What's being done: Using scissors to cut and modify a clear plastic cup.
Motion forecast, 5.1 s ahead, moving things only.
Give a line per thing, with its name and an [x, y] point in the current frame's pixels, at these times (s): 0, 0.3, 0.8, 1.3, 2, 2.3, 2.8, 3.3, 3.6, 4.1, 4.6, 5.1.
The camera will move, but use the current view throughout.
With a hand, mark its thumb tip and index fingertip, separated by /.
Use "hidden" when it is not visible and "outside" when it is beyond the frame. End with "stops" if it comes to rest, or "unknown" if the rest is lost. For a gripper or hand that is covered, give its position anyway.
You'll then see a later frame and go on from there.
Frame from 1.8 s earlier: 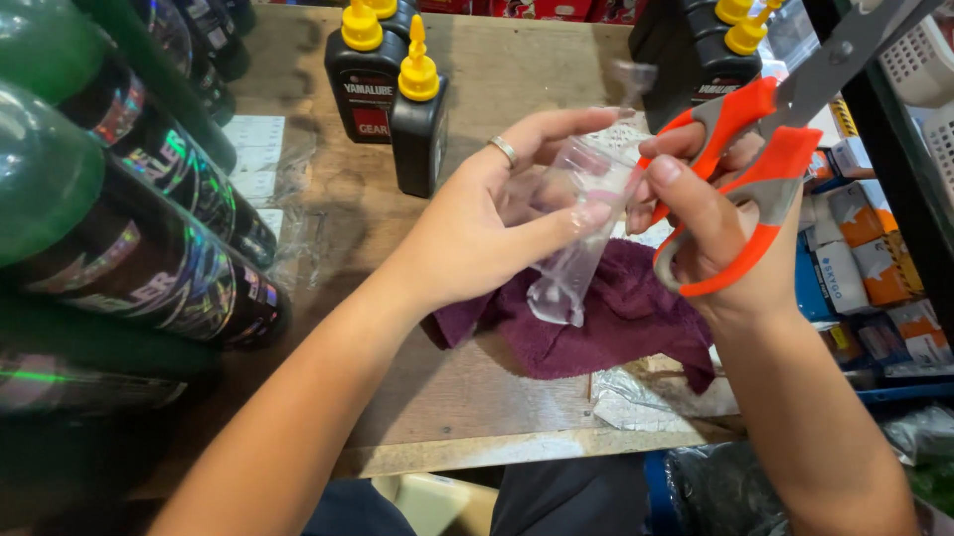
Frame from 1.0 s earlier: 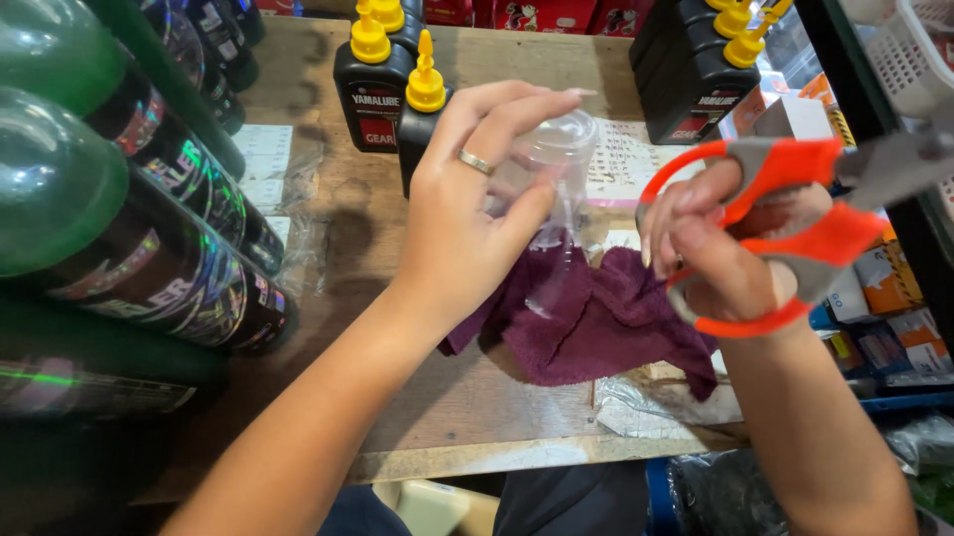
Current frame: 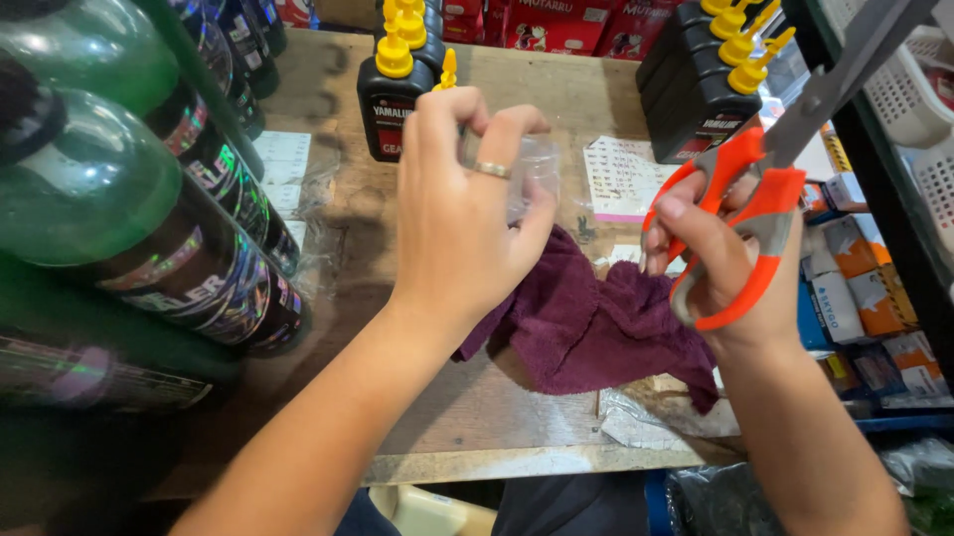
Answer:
orange-handled scissors: [768, 167] [767, 162] [787, 163] [712, 196] [751, 190] [767, 182] [735, 186] [587, 249] [576, 255] [570, 245] stops
clear plastic cup: [528, 182] [538, 181] [584, 214] [587, 159] [599, 158] [566, 195] [568, 187] [451, 149] [442, 122] [455, 150] [462, 151] [460, 159]
left hand: [533, 181]/[534, 119] [560, 183]/[537, 94] [599, 212]/[625, 153] [615, 212]/[614, 132] [613, 205]/[629, 133] [624, 227]/[577, 171] [604, 216]/[548, 154] [449, 93]/[363, 84] [425, 80]/[351, 84] [445, 91]/[362, 95] [439, 85]/[370, 93] [439, 88]/[373, 102]
right hand: [680, 204]/[686, 181] [685, 209]/[690, 193] [688, 196]/[679, 191] [625, 233]/[617, 225] [647, 223]/[643, 216] [661, 214]/[659, 198] [637, 221]/[640, 194] [579, 285]/[578, 319] [563, 300]/[579, 331] [561, 295]/[585, 320] stops

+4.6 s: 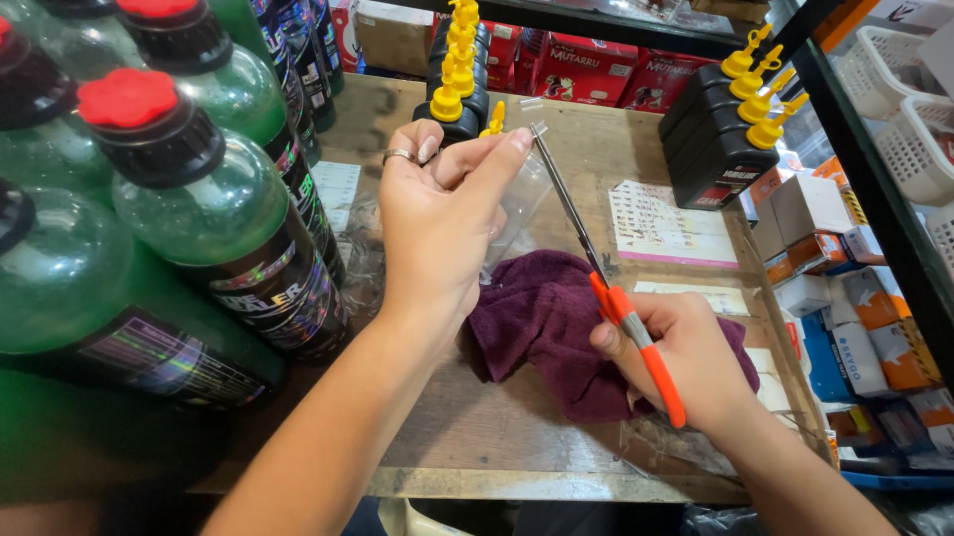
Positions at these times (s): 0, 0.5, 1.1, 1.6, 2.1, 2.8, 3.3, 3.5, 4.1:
clear plastic cup: [519, 201] [516, 208] [519, 193] [518, 213] [540, 216] [552, 228] [553, 218] [557, 222] [565, 224]
left hand: [507, 145]/[440, 146] [506, 148]/[442, 153] [505, 150]/[443, 154] [508, 151]/[446, 155] [542, 176]/[481, 158] [547, 185]/[486, 177] [565, 200]/[509, 180] [573, 209]/[511, 199] [571, 210]/[512, 199]
right hand: [592, 332]/[616, 360] [589, 335]/[609, 362] [590, 339]/[604, 357] [584, 337]/[608, 366] [614, 312]/[606, 353] [604, 314]/[614, 359] [627, 304]/[596, 350] [641, 306]/[596, 355] [627, 312]/[603, 353]

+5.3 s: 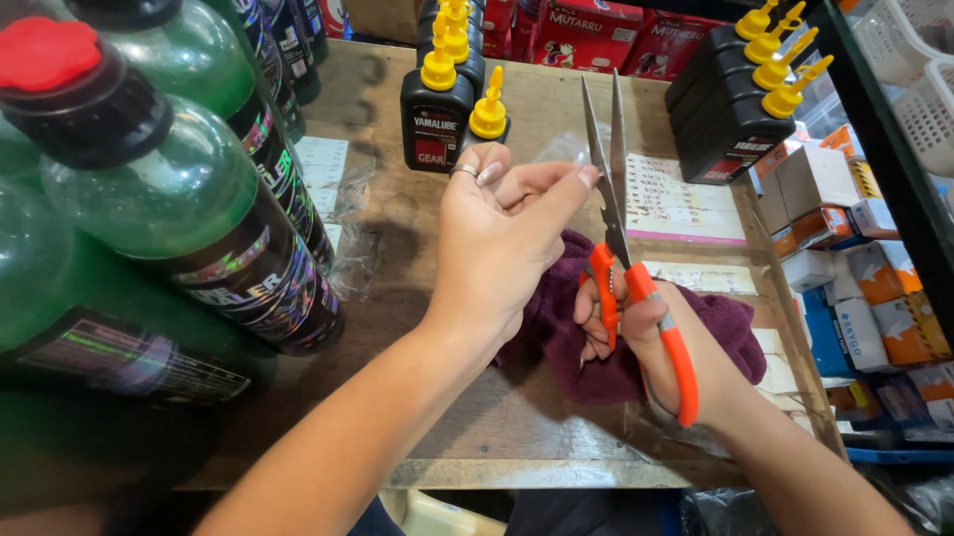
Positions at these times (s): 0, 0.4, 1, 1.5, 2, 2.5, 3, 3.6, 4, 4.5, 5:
orange-handled scissors: [620, 258] [615, 263] [718, 188] [738, 188] [797, 190] [800, 238] [676, 261] [607, 271] [614, 263] [627, 262] [647, 255]
clear plastic cup: [562, 186] [552, 225] [540, 227] [606, 264] [630, 260] [660, 195] [522, 70] [416, 41] [452, 48] [468, 44] [492, 43]
left hand: [575, 181]/[518, 151] [547, 156]/[478, 159] [566, 167]/[503, 156] [667, 287]/[650, 254] [684, 291]/[660, 238] [671, 257]/[693, 207] [549, 135]/[537, 65] [483, 93]/[446, 31] [535, 124]/[512, 59] [545, 132]/[524, 61] [561, 145]/[546, 66]
right hand: [659, 303]/[582, 325] [655, 306]/[583, 332] [737, 205]/[644, 244] [689, 232]/[663, 225] [694, 238]/[696, 203] [679, 267]/[693, 210] [654, 319]/[607, 278] [601, 323]/[635, 335] [606, 312]/[632, 333] [621, 312]/[614, 326] [670, 299]/[608, 330]

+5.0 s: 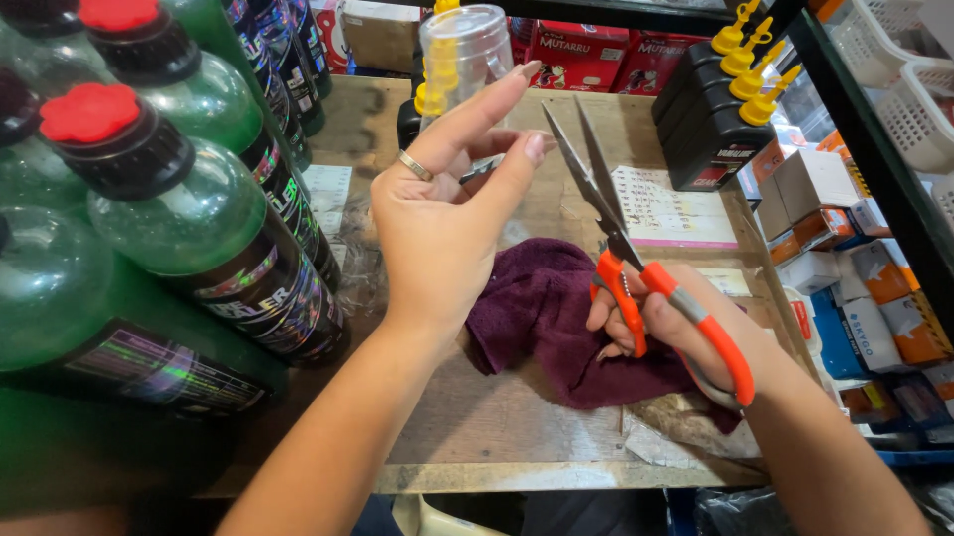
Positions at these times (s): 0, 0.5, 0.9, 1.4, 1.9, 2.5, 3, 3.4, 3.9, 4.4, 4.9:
orange-handled scissors: [629, 258] [636, 257] [625, 279] [626, 269] [623, 270] [621, 275] [620, 276] [611, 273] [618, 268] [622, 261] [625, 261]
clear plastic cup: [470, 74] [432, 77] [390, 70] [405, 73] [414, 72] [438, 79] [442, 79] [439, 79] [472, 93] [494, 108] [477, 99]
left hand: [537, 160]/[519, 91] [508, 142]/[478, 80] [479, 126]/[451, 74] [493, 135]/[463, 76] [500, 136]/[471, 74] [501, 139]/[481, 71] [503, 141]/[483, 72] [506, 142]/[478, 76] [533, 165]/[512, 97] [555, 182]/[544, 114] [540, 168]/[530, 103]
right hand: [648, 297]/[599, 330] [650, 304]/[604, 313] [643, 315]/[628, 349] [647, 298]/[621, 340] [638, 303]/[623, 341] [630, 314]/[627, 344] [633, 319]/[626, 343] [617, 328]/[620, 341] [625, 318]/[618, 337] [633, 312]/[616, 327] [634, 313]/[626, 334]

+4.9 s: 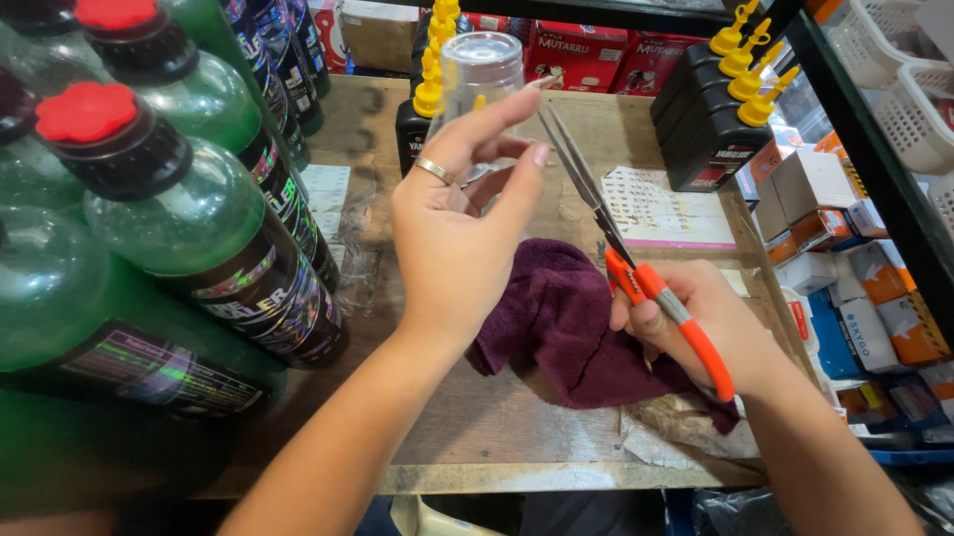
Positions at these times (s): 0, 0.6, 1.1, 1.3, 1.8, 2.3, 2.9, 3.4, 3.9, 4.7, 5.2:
clear plastic cup: [480, 97] [477, 76] [492, 103] [487, 94] [484, 74] [496, 76] [507, 80] [531, 102] [525, 100] [540, 107] [545, 111]
left hand: [543, 166]/[533, 101] [536, 151]/[518, 78] [485, 123]/[443, 47] [482, 119]/[439, 44] [492, 119]/[434, 30] [494, 117]/[437, 27] [491, 115]/[438, 27] [505, 124]/[467, 42] [499, 122]/[456, 42] [507, 131]/[467, 48] [517, 135]/[477, 53]
right hand: [635, 312]/[626, 333] [621, 315]/[637, 334] [621, 303]/[634, 326] [615, 311]/[635, 331] [615, 326]/[636, 343] [615, 319]/[641, 342] [618, 323]/[642, 342] [629, 321]/[638, 348] [618, 317]/[642, 343] [618, 320]/[628, 346] [609, 316]/[623, 338]

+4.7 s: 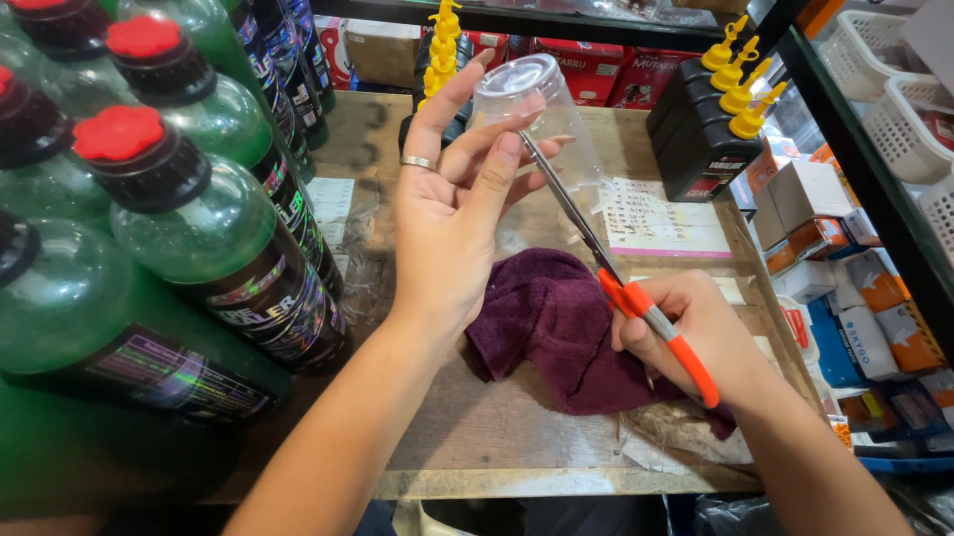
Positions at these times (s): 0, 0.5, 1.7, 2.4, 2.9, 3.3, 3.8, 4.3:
clear plastic cup: [540, 127] [544, 130] [555, 133] [561, 131] [555, 134] [560, 134] [564, 142] [564, 141]
left hand: [509, 149]/[471, 72] [518, 153]/[481, 76] [527, 158]/[481, 85] [533, 162]/[489, 88] [526, 159]/[484, 91] [527, 156]/[488, 89] [544, 170]/[495, 95] [547, 174]/[493, 96]
right hand: [616, 328]/[627, 355] [609, 325]/[623, 347] [610, 321]/[612, 345] [601, 319]/[613, 343] [598, 322]/[614, 342] [630, 324]/[604, 343] [621, 322]/[606, 343] [598, 320]/[604, 343]

